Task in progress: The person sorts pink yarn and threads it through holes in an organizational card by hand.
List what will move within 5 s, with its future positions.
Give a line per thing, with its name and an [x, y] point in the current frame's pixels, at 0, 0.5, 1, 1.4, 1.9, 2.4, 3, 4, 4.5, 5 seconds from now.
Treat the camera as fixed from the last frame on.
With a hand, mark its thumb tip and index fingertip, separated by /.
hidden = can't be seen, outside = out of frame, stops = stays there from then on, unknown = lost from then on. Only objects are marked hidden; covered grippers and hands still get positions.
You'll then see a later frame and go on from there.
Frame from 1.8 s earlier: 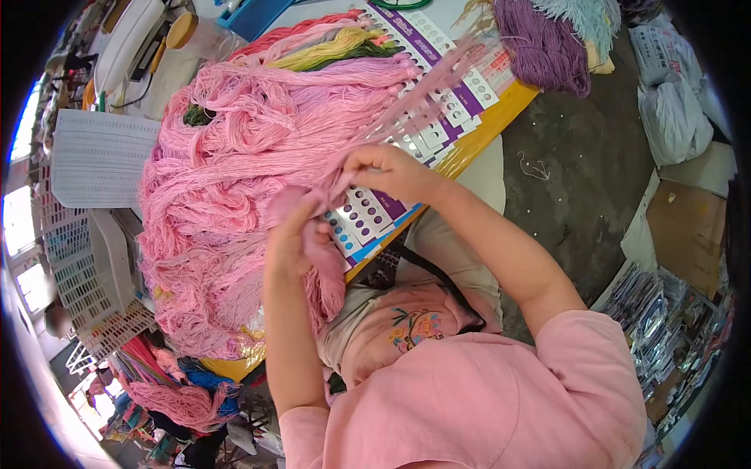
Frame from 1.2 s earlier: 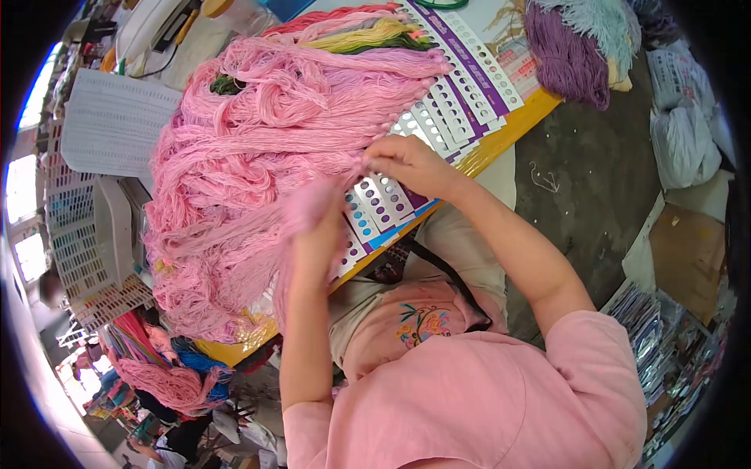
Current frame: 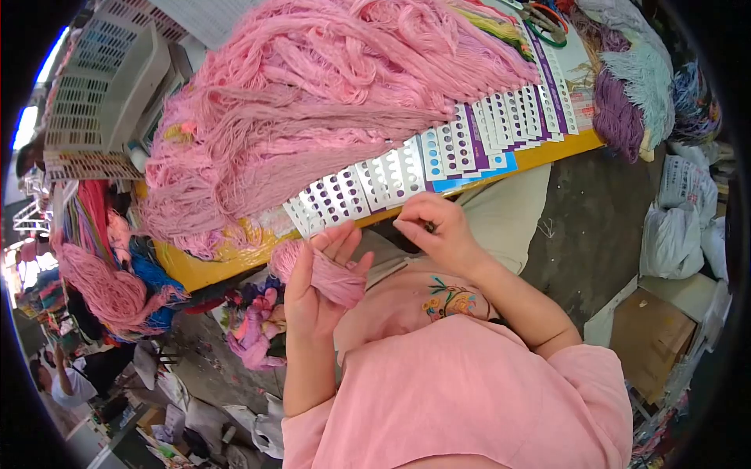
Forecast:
pink yarn skein: [319, 273] [301, 288] [288, 295] [306, 284] [322, 285] stops
left hand: [300, 248]/[336, 231] [322, 278]/[342, 243] [298, 285]/[317, 260] [321, 273]/[352, 242] [323, 267]/[366, 239] [352, 270]/[366, 255] [322, 273]/[371, 254] [334, 275]/[357, 257] [345, 274]/[348, 253] [323, 272]/[357, 260]
right hand: [402, 227]/[403, 221] [368, 265]/[346, 231] [332, 181]/[329, 162] [363, 268]/[359, 270] [372, 280]/[367, 279] [383, 271]/[380, 273] [370, 285]/[365, 286] [385, 270]/[379, 268] [375, 281]/[364, 275] [386, 264]/[378, 265]

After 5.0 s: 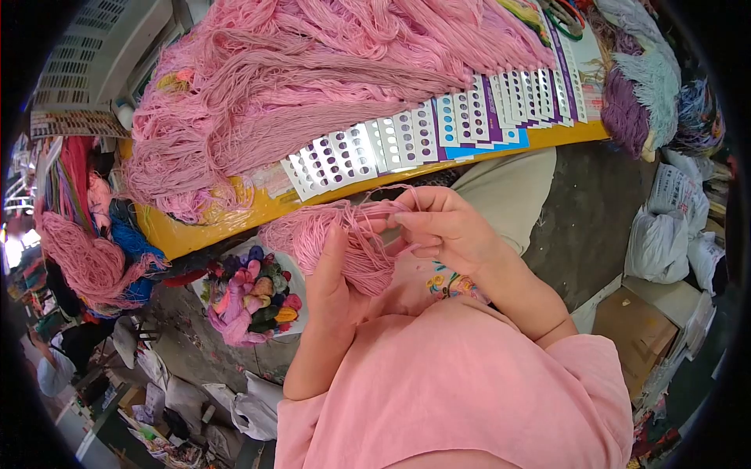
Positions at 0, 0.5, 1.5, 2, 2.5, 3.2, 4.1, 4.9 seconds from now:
pink yarn skein: [331, 244] [333, 241] [342, 238] [345, 240] [353, 244] [350, 237] [244, 247] [457, 93]
length of pink yarn strands: hidden hidden hidden hidden hidden hidden [481, 126] [589, 88]
left hand: [333, 229]/[373, 218] [321, 230]/[378, 216] [364, 221]/[368, 202] [349, 221]/[378, 208] [339, 228]/[391, 206] [372, 231]/[377, 208] [137, 278]/[136, 285] [498, 87]/[497, 95]
right hand: [410, 222]/[399, 223] [412, 215]/[403, 214] [403, 229]/[404, 238] [397, 247]/[388, 242] [410, 238]/[403, 236] [410, 232]/[406, 232] [679, 111]/[682, 125] [516, 85]/[517, 83]

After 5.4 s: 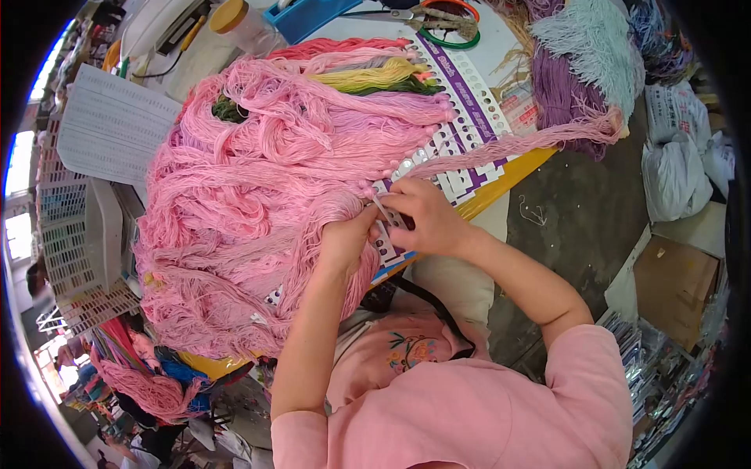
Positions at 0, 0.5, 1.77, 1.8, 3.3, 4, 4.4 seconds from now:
pink yarn skein: [332, 234] [322, 243] [226, 302] [237, 287] [281, 388] [277, 400] [280, 398]
length of pink yarn strands: [487, 152] [488, 153] [295, 237] [301, 236] [227, 286] hidden hidden
left hand: [375, 207]/[381, 214] [342, 214]/[348, 215] [195, 263]/[190, 248] [225, 254]/[219, 241] [268, 380]/[285, 357] [267, 396]/[289, 369] [271, 393]/[296, 370]
right hand: [396, 233]/[387, 206] [395, 220]/[389, 197] [385, 209]/[380, 202] [384, 209]/[379, 201] [331, 343]/[331, 338] [304, 386]/[300, 387] [304, 390]/[301, 392]

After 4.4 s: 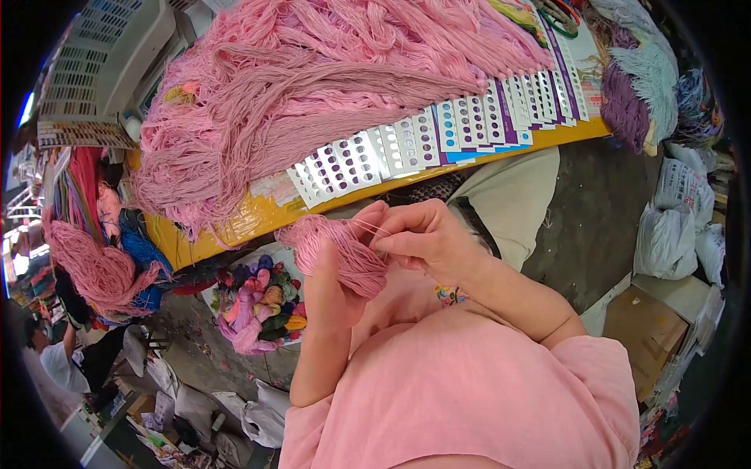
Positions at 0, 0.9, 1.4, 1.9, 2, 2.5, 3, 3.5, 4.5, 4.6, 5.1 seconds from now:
left hand: [329, 238]/[375, 215] [360, 245]/[369, 215] [334, 239]/[364, 221] [347, 237]/[371, 226] [339, 236]/[368, 225] [349, 243]/[377, 215] [344, 242]/[365, 227] [333, 245]/[366, 214] [321, 249]/[366, 228] [322, 248]/[367, 225] [335, 247]/[376, 221]
right hand: [383, 243]/[378, 246] [391, 242]/[381, 240] [401, 235]/[388, 230] [391, 243]/[384, 246] [398, 233]/[389, 236] [383, 248]/[375, 249] [396, 241]/[389, 238] [394, 230]/[388, 230] [405, 240]/[391, 232] [399, 244]/[381, 233] [386, 261]/[378, 256]

